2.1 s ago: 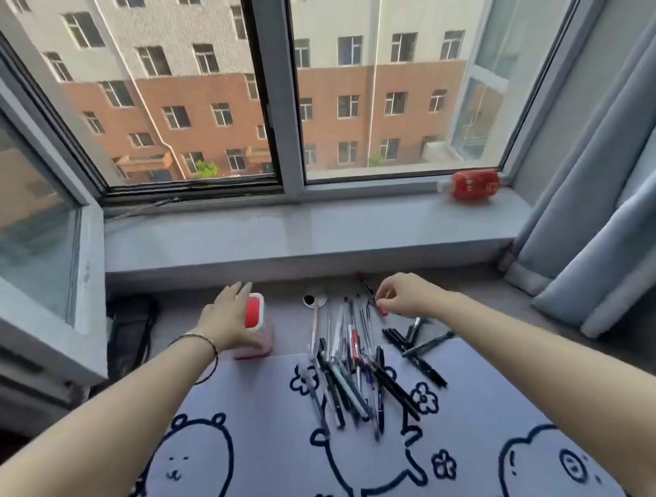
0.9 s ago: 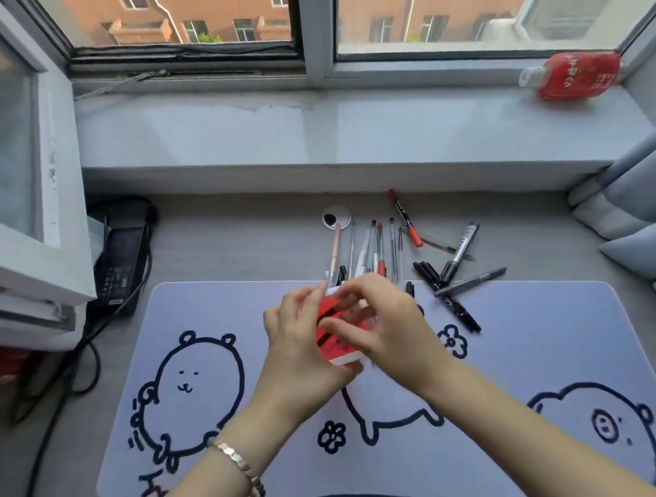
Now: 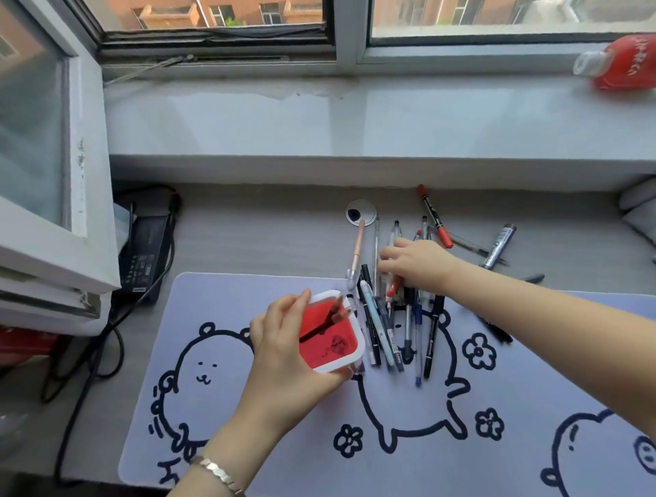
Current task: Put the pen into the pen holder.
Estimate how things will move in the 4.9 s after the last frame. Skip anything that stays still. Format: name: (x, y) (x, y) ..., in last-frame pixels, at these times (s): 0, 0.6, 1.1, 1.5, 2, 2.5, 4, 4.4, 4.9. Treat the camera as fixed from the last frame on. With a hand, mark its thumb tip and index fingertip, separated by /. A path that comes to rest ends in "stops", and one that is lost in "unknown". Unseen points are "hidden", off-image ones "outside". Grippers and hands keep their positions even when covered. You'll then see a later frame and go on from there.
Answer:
white and red pen holder: (330, 333) (351, 342) (395, 341) (504, 297) (511, 313) (499, 330) (467, 358) (485, 352) (463, 362)
black pen with clear end: (323, 325) (344, 335) hidden hidden hidden hidden hidden hidden hidden
bunch of white and red pens: (393, 277) (482, 283) (395, 320) (526, 283) (530, 296) (519, 311) (479, 352) (490, 335) (468, 336)
pink pen: (357, 249) (357, 249) (357, 249) (362, 250) (383, 277) (380, 341) hidden hidden hidden
light blue pen: (376, 323) (376, 323) (376, 323) (376, 323) (376, 323) (384, 315) (442, 324) (469, 318) (443, 322)
white pen with gray grip: (361, 338) (361, 338) (361, 338) (361, 338) (361, 338) (361, 338) (361, 338) (359, 314) (349, 256)
left hand: (358, 367)/(313, 282) (377, 376)/(333, 285) (418, 383)/(382, 271) (371, 237)/(350, 223) (368, 280)/(373, 278) (389, 310)/(379, 299) (437, 336)/(453, 303) (367, 296)/(347, 291) (338, 227)/(297, 176)
right hand: (402, 265)/(382, 265) (450, 272)/(458, 273) (396, 411)/(411, 284) (468, 337)/(535, 260) (481, 348)/(551, 280) (474, 367)/(521, 287) (436, 402)/(488, 310) (459, 387)/(512, 304) (435, 400)/(482, 309)

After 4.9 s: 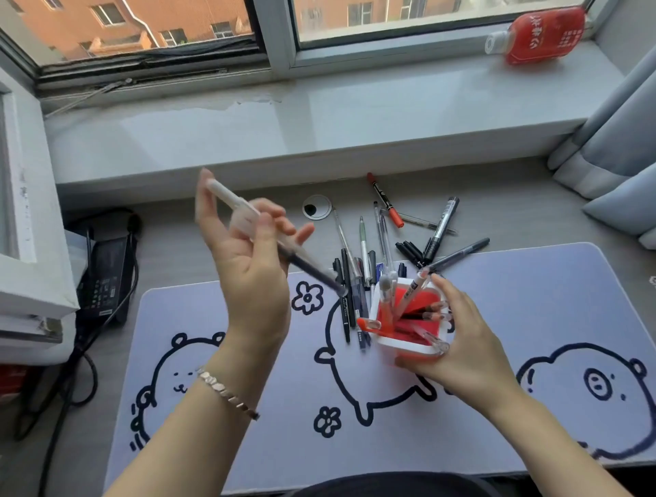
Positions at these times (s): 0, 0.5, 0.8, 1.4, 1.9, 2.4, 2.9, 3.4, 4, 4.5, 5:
white and red pen holder: (410, 323) (416, 327) (441, 309) (447, 315) (417, 324) (423, 330) (428, 324) (477, 277) (432, 299) (405, 332) (443, 322)
white pen with gray grip: (275, 236) (398, 318) hidden hidden hidden hidden hidden hidden hidden hidden hidden
pair of black pens: (344, 302) (344, 302) (344, 302) (319, 264) (366, 288) (307, 263) (411, 307) (501, 260) (450, 284) (423, 324) hidden
pale green pen and clear pen: (363, 246) (363, 246) (363, 246) (363, 246) (363, 246) (363, 246) (363, 246) (367, 246) (276, 198) (360, 272) (425, 306)
left hand: (266, 212)/(215, 168) (377, 306)/(397, 300) (339, 257)/(338, 243) (324, 279)/(327, 283) (373, 305)/(362, 310) (312, 232)/(309, 210) (393, 286)/(403, 245) (352, 254)/(375, 240) (294, 201)/(285, 176) (371, 282)/(348, 212) (367, 260)/(373, 242)
right hand: (388, 361)/(422, 273) (388, 371)/(419, 278) (417, 343)/(454, 265) (421, 349)/(456, 277) (394, 357)/(425, 272) (396, 366)/(429, 280) (398, 362)/(433, 274) (449, 299)/(490, 245) (406, 327)/(444, 249) (376, 364)/(411, 267) (414, 353)/(447, 271)

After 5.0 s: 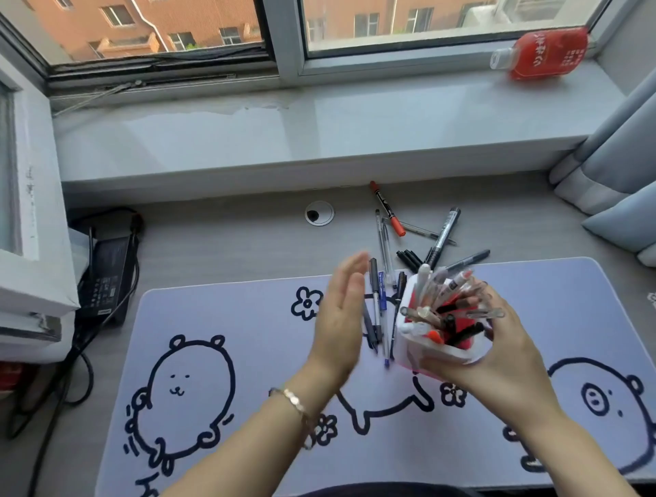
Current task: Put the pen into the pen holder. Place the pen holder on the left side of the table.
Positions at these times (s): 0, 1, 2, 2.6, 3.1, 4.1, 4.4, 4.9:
white and red pen holder: (443, 333) (428, 326) (411, 347) (413, 349) (406, 342) (306, 345) (336, 342) (356, 346)
pale green pen and clear pen: (425, 316) (411, 315) hidden hidden hidden hidden hidden hidden
pair of dark gel pens: (367, 326) (312, 239) (372, 281) (400, 304) (401, 300) hidden hidden hidden
blue pen and gray pen: (380, 305) (380, 305) hidden hidden hidden (381, 271) (439, 265) (369, 292)
left hand: (369, 268)/(376, 250) (309, 222)/(277, 179) (373, 266)/(394, 271) (385, 319)/(404, 287) (411, 383)/(365, 253) (335, 381)/(286, 301) (369, 378)/(321, 287) (389, 384)/(338, 286)
right hand: (414, 363)/(448, 282) (403, 358)/(438, 281) (385, 384)/(417, 294) (385, 389)/(414, 294) (380, 384)/(406, 296) (377, 273)/(382, 249) (408, 253)/(428, 224) (381, 290)/(392, 240)

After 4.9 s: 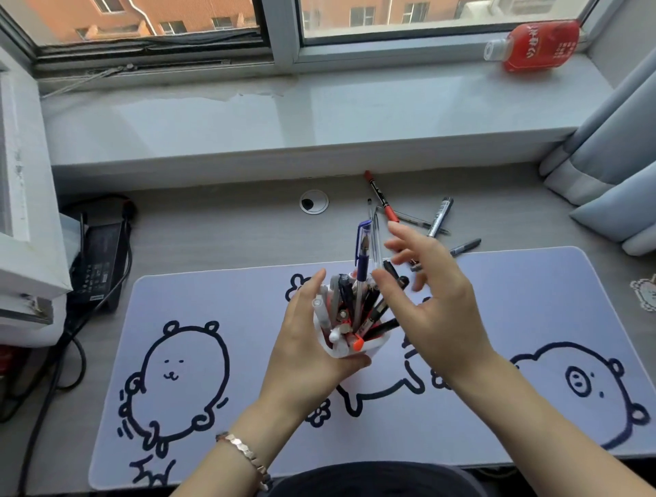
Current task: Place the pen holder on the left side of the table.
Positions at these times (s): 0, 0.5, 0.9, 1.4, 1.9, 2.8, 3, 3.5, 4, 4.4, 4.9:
white and red pen holder: (351, 326) (354, 324) (346, 305) (337, 304) (329, 315) (338, 318) (335, 312) (325, 299) (329, 274) (337, 281) (337, 281)
blue pen and gray pen: (364, 272) (366, 304) (348, 287) (337, 287) (327, 299) (340, 286) (341, 284) (322, 273) (326, 259) hidden hidden
gray pen and black pen: (459, 249) (459, 249) (458, 254) (458, 259) (409, 248) (359, 301) hidden hidden hidden hidden hidden
pair of thin black markers: hidden (419, 270) (419, 270) (419, 270) (419, 270) (419, 270) (419, 270) (413, 275) (415, 255) (433, 224) (346, 246)
thick silver and black marker: (440, 217) (440, 217) (440, 217) (440, 217) (440, 217) (440, 217) (440, 217) (440, 217) (444, 208) (459, 211) (493, 217)
left hand: (382, 363)/(333, 268) (381, 367)/(342, 271) (377, 335)/(331, 256) (368, 333)/(321, 256) (354, 346)/(312, 269) (377, 342)/(328, 265) (374, 338)/(324, 261) (347, 326)/(312, 256) (347, 305)/(325, 232) (368, 267)/(346, 223) (328, 255)/(332, 226)
right hand: (375, 269)/(386, 220) (374, 293)/(362, 263) (398, 245)/(389, 235) (424, 258)/(421, 252) (401, 238)/(397, 232) (365, 282)/(353, 270) (356, 319)/(345, 287) (396, 290)/(398, 277) (424, 264)/(431, 263) (418, 228)/(457, 172) (340, 252)/(337, 224)

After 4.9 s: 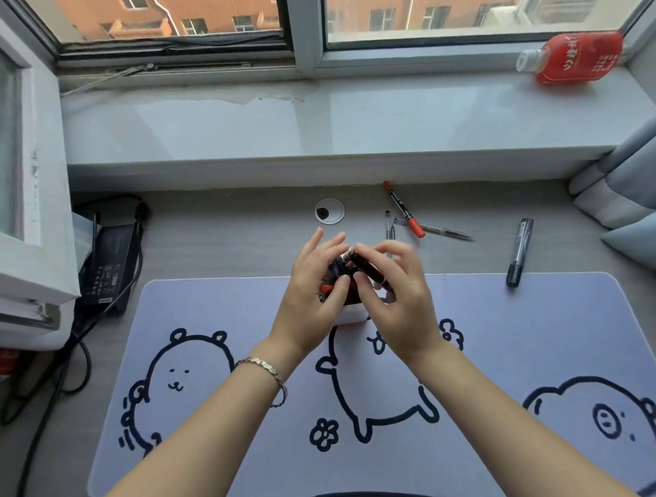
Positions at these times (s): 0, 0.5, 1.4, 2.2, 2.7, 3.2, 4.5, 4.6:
pair of thin black markers: (367, 270) (479, 276) hidden hidden hidden hidden hidden hidden
pair of clear pens: (390, 227) (390, 227) (390, 227) (420, 249) (388, 295) (377, 285) hidden hidden
left hand: (345, 274)/(350, 243) (345, 273)/(365, 250) (345, 262)/(356, 249) (345, 265)/(355, 246) (343, 265)/(354, 245) (344, 260)/(355, 243) (335, 261)/(348, 238) (332, 262)/(345, 238)
right hand: (358, 272)/(356, 243) (485, 241)/(473, 222) (397, 255)/(383, 240) (436, 269)/(416, 263) (411, 284)/(407, 299) (398, 250)/(374, 256) (358, 267)/(347, 248) (366, 289)/(358, 267)

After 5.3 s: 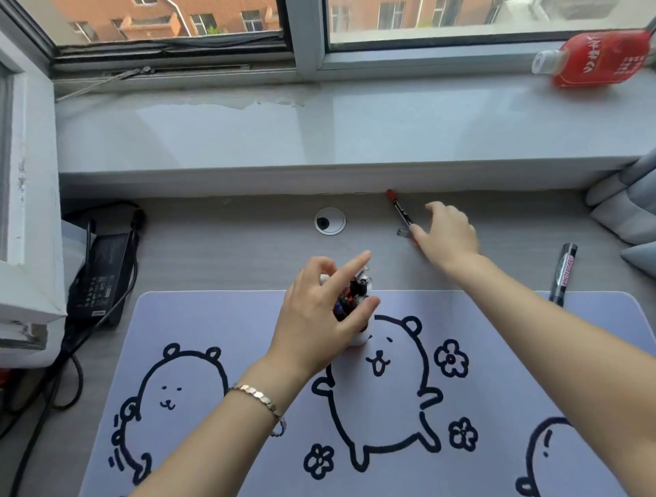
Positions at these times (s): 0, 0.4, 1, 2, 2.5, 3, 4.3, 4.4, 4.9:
red-capped marker: (404, 213) (419, 213) (375, 286) (361, 319) stops
clear gray pen: (440, 256) (440, 256) (440, 256) (419, 224) (397, 282) (359, 295) hidden hidden hidden
thick silver and black marker: (563, 274) (563, 274) (563, 274) (563, 274) (563, 274) (563, 274) (458, 294) (455, 325) (401, 338)
left hand: (375, 300)/(370, 253) (357, 296)/(358, 277) (343, 295)/(354, 262) (384, 316)/(354, 253) (350, 302)/(353, 255) (353, 297)/(351, 253) (356, 306)/(353, 258) (358, 309)/(360, 266) (343, 313)/(345, 266)
right hand: (413, 225)/(429, 208) (433, 225)/(427, 223) (364, 273)/(367, 246) (432, 239)/(432, 234) (387, 287)/(418, 235) (362, 294)/(349, 278) (460, 295)/(451, 286) (452, 315)/(442, 307) (399, 317)/(394, 312)

